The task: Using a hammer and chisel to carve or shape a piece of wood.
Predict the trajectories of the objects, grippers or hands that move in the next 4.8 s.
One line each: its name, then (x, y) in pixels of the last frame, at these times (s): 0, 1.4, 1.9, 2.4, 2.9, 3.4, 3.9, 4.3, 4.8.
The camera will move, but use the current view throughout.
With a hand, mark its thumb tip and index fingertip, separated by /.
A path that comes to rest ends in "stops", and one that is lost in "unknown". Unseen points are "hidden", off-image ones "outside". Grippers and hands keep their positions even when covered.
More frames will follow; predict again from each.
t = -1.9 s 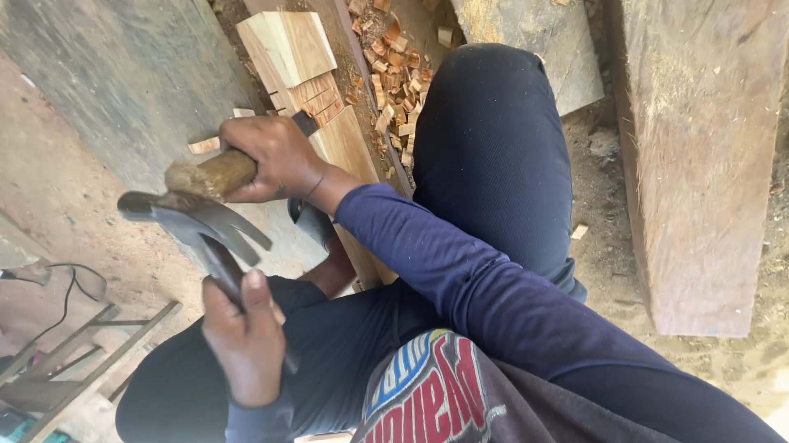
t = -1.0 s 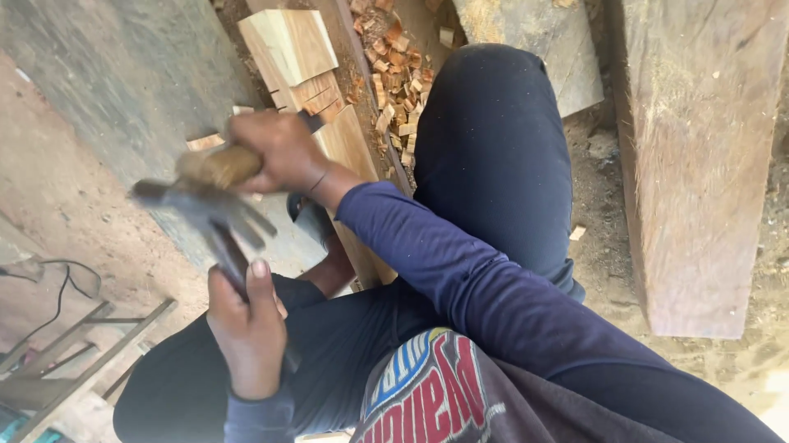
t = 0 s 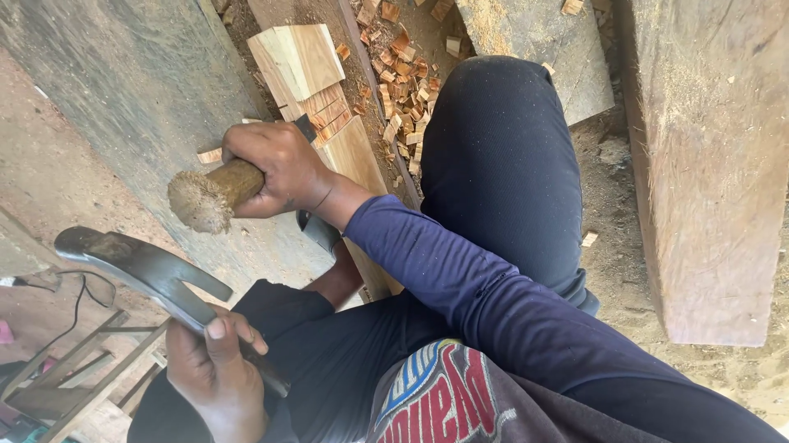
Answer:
claw hammer: (191, 308) (222, 269) (182, 277) (128, 299) (165, 284) (104, 294) (119, 261) (148, 248) (139, 253)
wooden-handled chisel: (249, 170) (250, 165) (237, 176) (209, 188) (201, 177) (200, 167) (211, 147) (219, 138) (214, 141)
left hand: (212, 319)/(220, 311) (254, 289)/(257, 302) (209, 295)/(223, 311) (150, 307)/(173, 313) (191, 280)/(199, 291) (133, 292)/(148, 299) (141, 269)/(167, 282) (155, 261)/(178, 278) (145, 266)/(173, 274)
right hand: (225, 200)/(238, 165) (229, 186)/(239, 158) (216, 203)/(220, 171) (174, 216)/(191, 182) (176, 204)/(185, 166) (166, 185)/(180, 156) (176, 169)/(186, 140) (180, 162)/(192, 136) (181, 168)/(191, 133)

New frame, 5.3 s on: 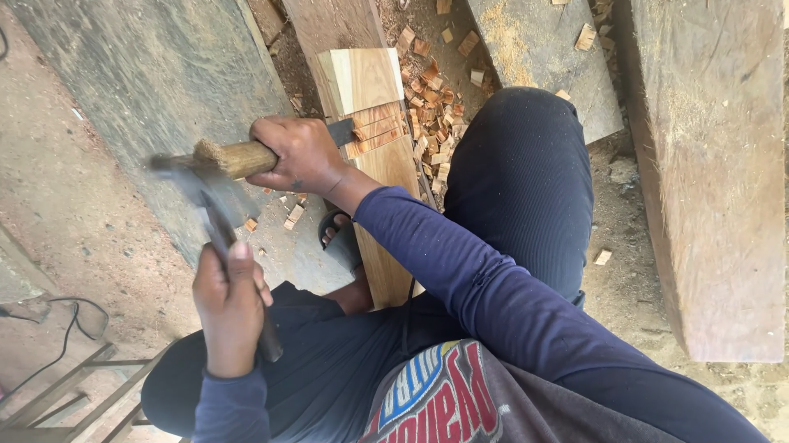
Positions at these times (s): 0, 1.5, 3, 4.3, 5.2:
claw hammer: (219, 234) (205, 259) (211, 255) (215, 255) (228, 241)
wooden-handled chisel: (277, 149) (285, 167) (293, 156) stops
left hand: (226, 251)/(240, 262) (221, 270)/(241, 274) (231, 257)/(248, 269) (227, 266)/(249, 275) (245, 257)/(261, 265)
right hand: (246, 175)/(262, 148) (257, 188)/(272, 161) (264, 175)/(276, 148) (256, 173)/(274, 150) (257, 177)/(276, 152)

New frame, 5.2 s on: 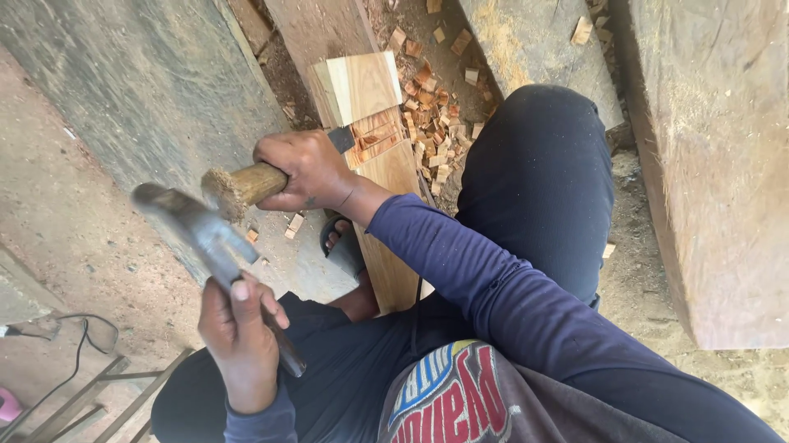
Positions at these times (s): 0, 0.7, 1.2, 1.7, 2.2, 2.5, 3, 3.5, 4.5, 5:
claw hammer: (222, 265) (243, 253) (249, 251) (234, 252) (229, 262) (257, 245) (261, 245) (247, 252) (224, 265) (219, 270)
wooden-handled chisel: (281, 171) (287, 166) (291, 160) (288, 155) (290, 154) (296, 152) (297, 149) (299, 150) (293, 190) (293, 187)
left hand: (240, 279)/(257, 285) (258, 264)/(268, 269) (255, 267)/(266, 269) (250, 264)/(260, 272) (249, 265)/(261, 267) (268, 258)/(274, 258) (267, 262)/(273, 264) (265, 258)/(272, 265) (231, 273)/(253, 279) (228, 281)/(249, 284)
right hand: (248, 195)/(265, 169) (253, 186)/(270, 163) (258, 185)/(274, 160) (262, 182)/(274, 156) (262, 181)/(276, 155) (267, 184)/(278, 153) (267, 179)/(281, 151) (272, 173)/(286, 147) (261, 214)/(277, 183) (259, 209)/(275, 182)

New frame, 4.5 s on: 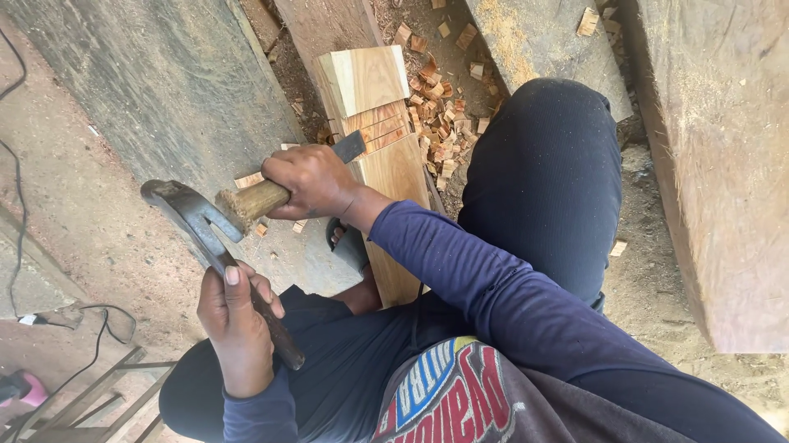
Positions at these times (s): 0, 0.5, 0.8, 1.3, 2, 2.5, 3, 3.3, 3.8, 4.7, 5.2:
claw hammer: (222, 258) (217, 264) (240, 269) (247, 273) (262, 269) (264, 262) (267, 254) (261, 261) (266, 261) (260, 263) (308, 243)
wooden-handled chisel: (292, 183) (292, 180) (296, 176) (295, 177) (301, 172) (304, 168) (311, 167) (311, 167) (316, 162) (316, 157) (338, 84)
left hand: (229, 266)/(252, 273) (227, 275)/(248, 278) (255, 277)/(270, 282) (262, 282)/(275, 290) (276, 278)/(283, 275) (277, 268)/(288, 274) (279, 267)/(287, 271) (276, 268)/(289, 278) (284, 263)/(296, 272) (273, 262)/(288, 269) (339, 232)/(324, 244)
right hand: (260, 207)/(275, 176) (258, 202)/(274, 175) (259, 201)/(278, 172) (260, 199)/(277, 172) (268, 200)/(283, 171) (268, 194)/(288, 169) (272, 193)/(293, 166) (274, 190)/(297, 164) (276, 184)/(298, 157) (284, 173)/(304, 154) (319, 96)/(326, 67)

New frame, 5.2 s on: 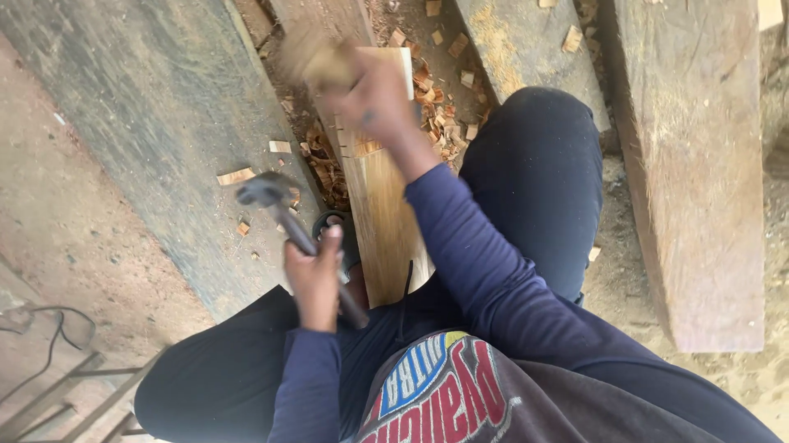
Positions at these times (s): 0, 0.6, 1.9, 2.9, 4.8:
claw hammer: (301, 237) (342, 230) (357, 228) (339, 197) hidden
wooden-handled chisel: (345, 84) (398, 46) (363, 50) (416, 177) hidden
light notched wooden board: (377, 178) (372, 167) (379, 183) (380, 189) (366, 156)
left hand: (333, 229)/(317, 241) (379, 223)/(356, 237) (374, 217)/(372, 211) (360, 188)/(346, 203) unknown
right hand: (326, 93)/(334, 67) (360, 34)/(386, 35) (323, 69)/(376, 52) (383, 181)/(406, 173) unknown

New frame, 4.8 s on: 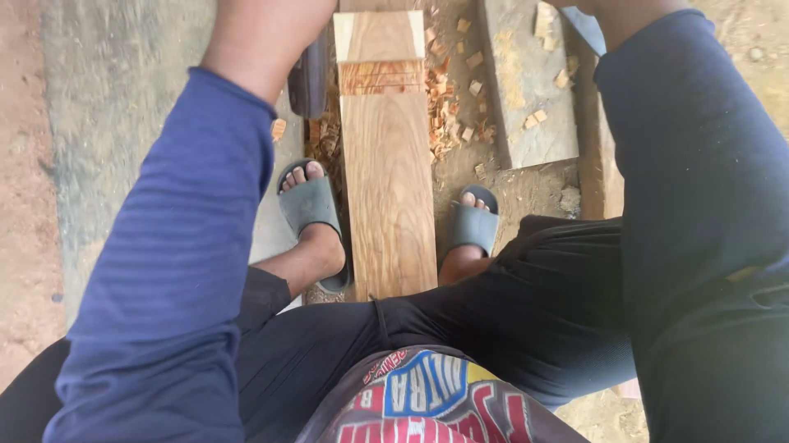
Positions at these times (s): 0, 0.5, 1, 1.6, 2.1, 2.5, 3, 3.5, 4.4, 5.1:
claw hammer: hidden (191, 79) (188, 119) (182, 185) (183, 244) (204, 256) (187, 240) (157, 222) (187, 229) (162, 235)
wooden-handled chisel: hidden hidden hidden (287, 151) (260, 176) (250, 159) (253, 155) (255, 158) (257, 159) (260, 163)

